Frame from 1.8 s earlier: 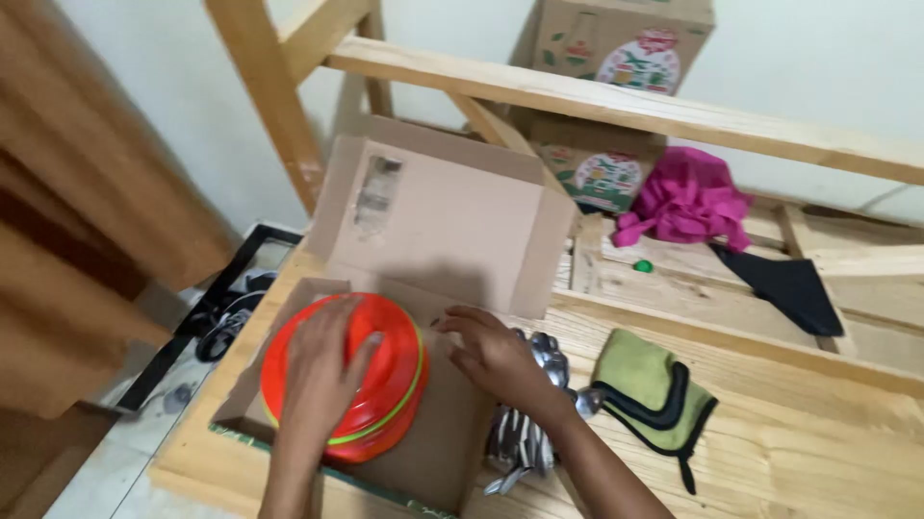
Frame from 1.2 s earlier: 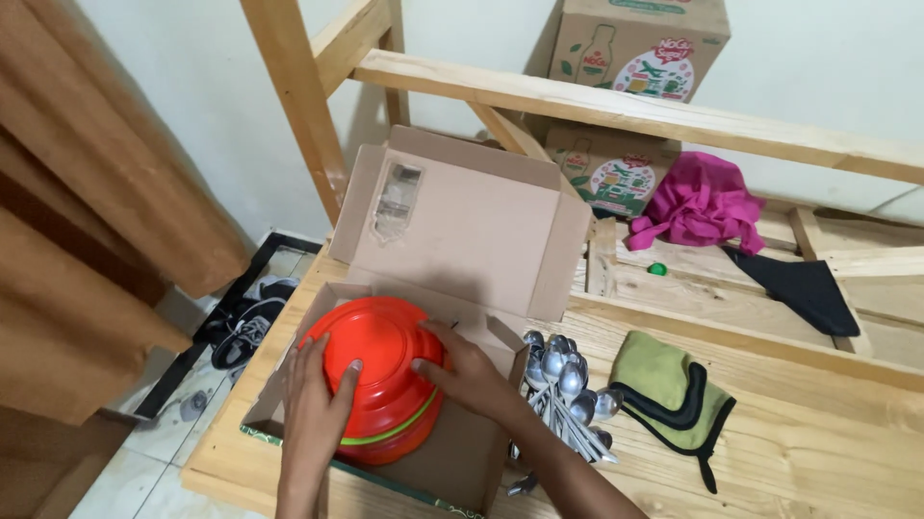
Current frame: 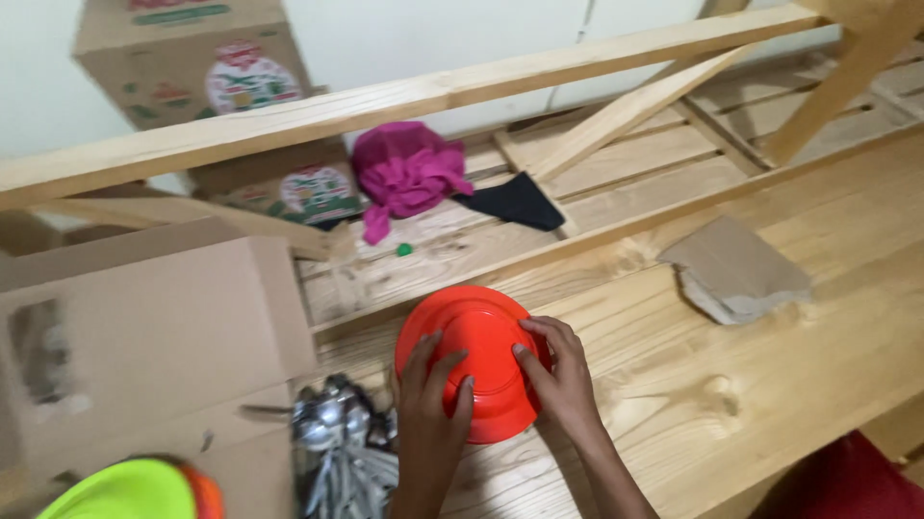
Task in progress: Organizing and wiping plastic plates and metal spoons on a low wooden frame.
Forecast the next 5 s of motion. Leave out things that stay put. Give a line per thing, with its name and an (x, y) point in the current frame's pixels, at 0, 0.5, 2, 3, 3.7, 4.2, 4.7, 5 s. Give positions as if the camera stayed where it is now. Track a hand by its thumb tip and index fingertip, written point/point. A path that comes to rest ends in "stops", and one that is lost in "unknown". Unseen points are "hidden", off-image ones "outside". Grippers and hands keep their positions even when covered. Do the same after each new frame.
red plastic plate: (471, 360) (565, 329) (523, 340) stops
lime green plastic plate: (123, 493) (123, 493) (123, 493) outside outside (328, 400) (489, 345) (510, 341)
left hand: (466, 383)/(459, 357) (564, 348)/(557, 322) (416, 404)/(389, 374) outside outside (314, 437)/(289, 406) (480, 370)/(467, 341) (501, 357)/(487, 333)
right hand: (519, 348)/(524, 323) (608, 325)/(615, 305) (432, 361)/(431, 334) outside/(132, 518) (186, 495)/(201, 454) (371, 397)/(391, 346) (530, 350)/(547, 313) (547, 342)/(562, 308)

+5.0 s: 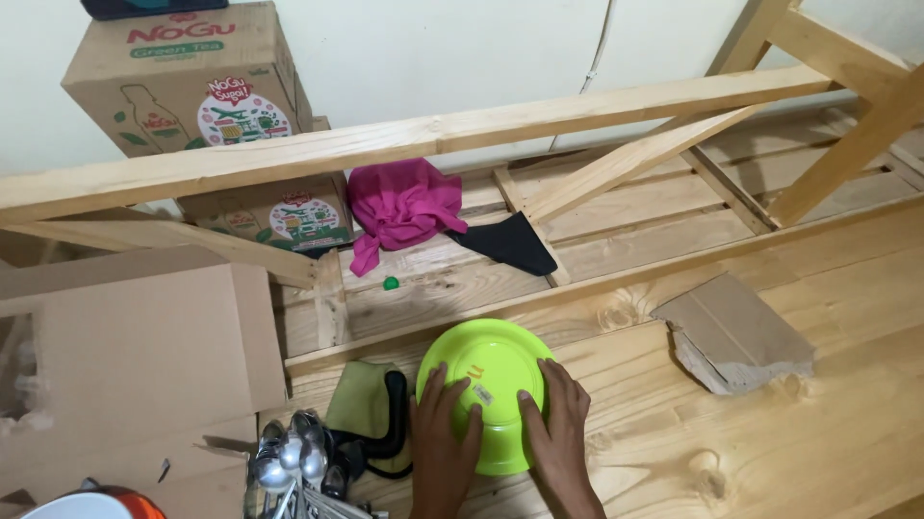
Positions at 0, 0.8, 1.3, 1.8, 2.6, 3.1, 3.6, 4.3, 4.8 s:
lime green plastic plate: (488, 392) (501, 474) stops
white plastic plate: (79, 507) (79, 507) (79, 507) (79, 507) outside outside (332, 428) (497, 397) (504, 395)
left hand: (475, 411)/(463, 383) (434, 422)/(421, 393) (315, 478)/(294, 448) outside outside outside (288, 480)/(260, 439) (478, 414)/(453, 372) (429, 417)/(402, 381)
right hand: (525, 399)/(544, 364) (475, 399)/(488, 367) (366, 435)/(379, 397) outside/(140, 508) outside (149, 518)/(170, 473) (366, 435)/(383, 394) (541, 403)/(552, 373) (496, 394)/(504, 364)

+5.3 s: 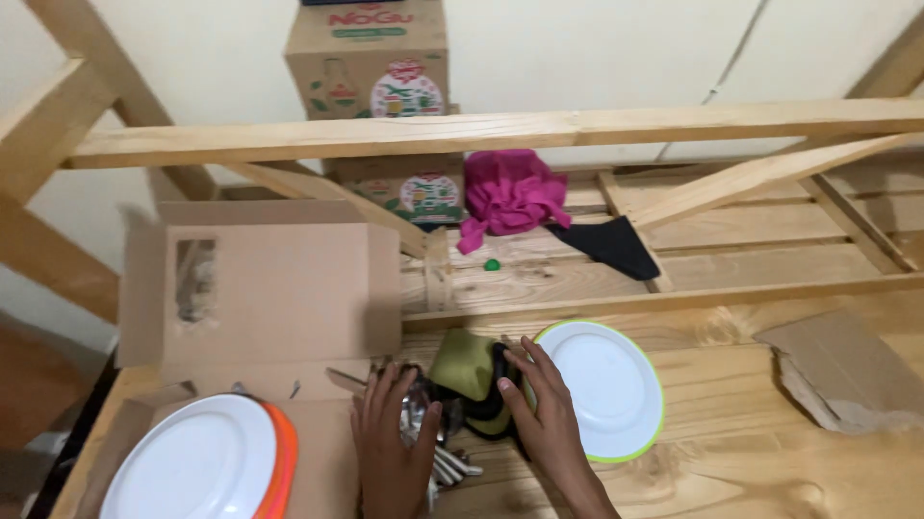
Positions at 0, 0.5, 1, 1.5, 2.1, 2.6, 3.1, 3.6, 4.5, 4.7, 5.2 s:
white plastic plate: (191, 461) (191, 461) (191, 461) (203, 484) (336, 420) (492, 389) (595, 392) (604, 391) stops
translucent light pink plastic plate: hidden hidden hidden hidden (212, 466) (212, 466) (212, 466) (212, 466) (212, 466) (212, 466) (194, 508)
left hand: (436, 409)/(411, 372) (285, 464)/(252, 431) (190, 510)/(125, 499) (181, 507)/(128, 489) (317, 447)/(279, 414) (484, 403)/(458, 363) (584, 394)/(562, 352) (543, 395)/(522, 359) (311, 461)/(288, 424) (235, 496)/(194, 467) (186, 515)/(123, 502)
right hand: (504, 383)/(508, 355) (349, 424)/(352, 392) (238, 479)/(250, 444) (234, 475)/(244, 444) (383, 412)/(388, 391) (559, 391)/(559, 373) (662, 405)/(665, 388) (631, 393)/(631, 376) (390, 419)/(392, 400) (308, 454)/(305, 433) (232, 493)/(240, 453)

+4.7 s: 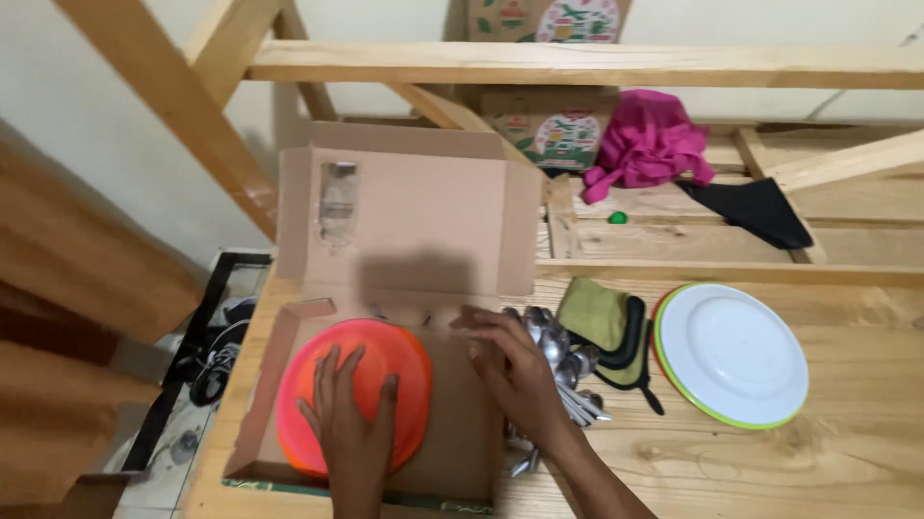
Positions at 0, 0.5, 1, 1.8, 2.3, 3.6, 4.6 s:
translucent light pink plastic plate: (351, 395) (348, 389) (387, 351) (639, 334) (731, 352) stops
translucent yellow plastic plate: hidden hidden (318, 379) (318, 379) (318, 379) (318, 379) (350, 391)
left hand: (393, 382)/(359, 352) (341, 393)/(286, 374) (384, 366)/(331, 332) (661, 343)/(629, 293) (753, 353)/(716, 299) (537, 355)/(511, 313) (347, 399)/(287, 382)
right hand: (471, 354)/(468, 335) (391, 379)/(392, 348) (444, 347)/(443, 315) (720, 351)/(725, 322) (822, 361)/(833, 335) (593, 334)/(595, 315) (390, 384)/(391, 358)

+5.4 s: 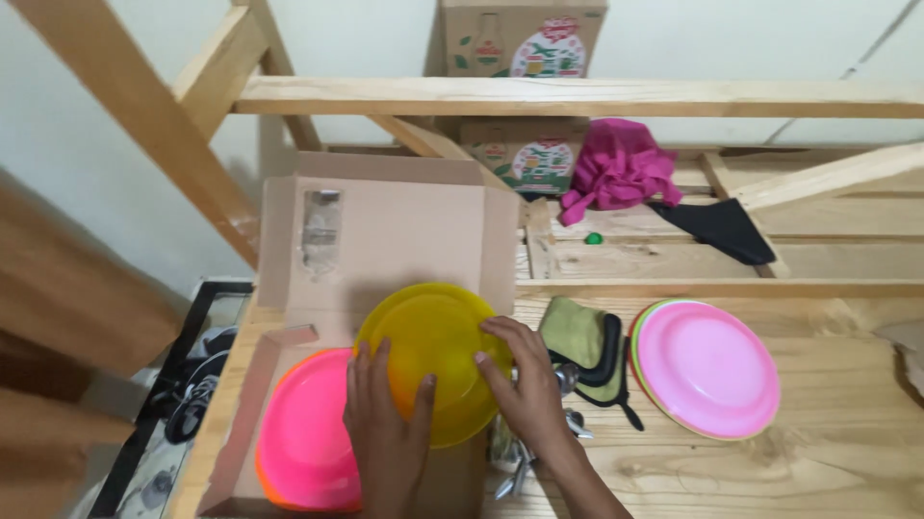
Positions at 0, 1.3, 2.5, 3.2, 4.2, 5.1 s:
translucent yellow plastic plate: (430, 362) (697, 376) (709, 373) stops
translucent light pink plastic plate: (310, 430) (310, 430) (310, 430) (310, 430) (386, 404) (574, 364)
left hand: (428, 380)/(380, 344) (727, 359)/(688, 309) (512, 382)/(487, 345) (342, 414)/(289, 392) (361, 398)/(321, 368) (577, 352)/(557, 312)
right hand: (481, 356)/(486, 328) (782, 369)/(783, 342) (543, 366)/(540, 343) (393, 417)/(392, 377) (426, 379)/(431, 340) (628, 365)/(654, 324)

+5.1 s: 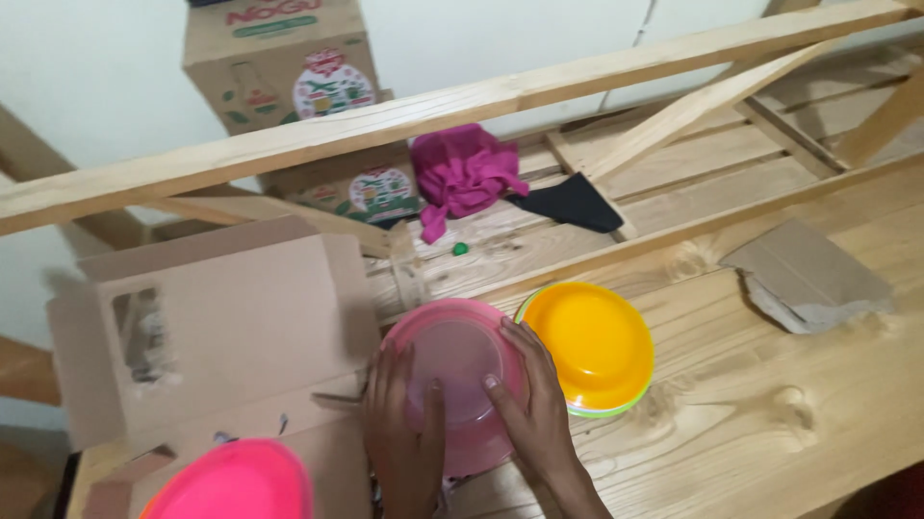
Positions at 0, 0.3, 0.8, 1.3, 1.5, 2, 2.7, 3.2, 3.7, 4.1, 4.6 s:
translucent light pink plastic plate: (453, 383) (530, 358) (582, 345) (591, 341) stops
hot pink plastic plate: (231, 486) (231, 486) (231, 486) (231, 486) (231, 486) (231, 486) (231, 486) (266, 506) (288, 452) (367, 398) (503, 362)
left hand: (432, 384)/(405, 347) (526, 351)/(498, 313) (585, 329)/(552, 294) (541, 348)/(516, 318) (508, 364)/(481, 333) (397, 422)/(366, 392) outside/(169, 516) (235, 515)/outside (230, 492)/(144, 487) (327, 431)/(264, 403) (503, 371)/(464, 334)
right hand: (488, 379)/(505, 329) (576, 354)/(594, 309) (629, 336)/(641, 299) (592, 339)/(595, 305) (559, 349)/(561, 316) (438, 391)/(437, 354) (272, 508)/(256, 474) outside/(248, 482) (293, 477)/(286, 426) (406, 413)/(404, 369) (574, 374)/(575, 333)

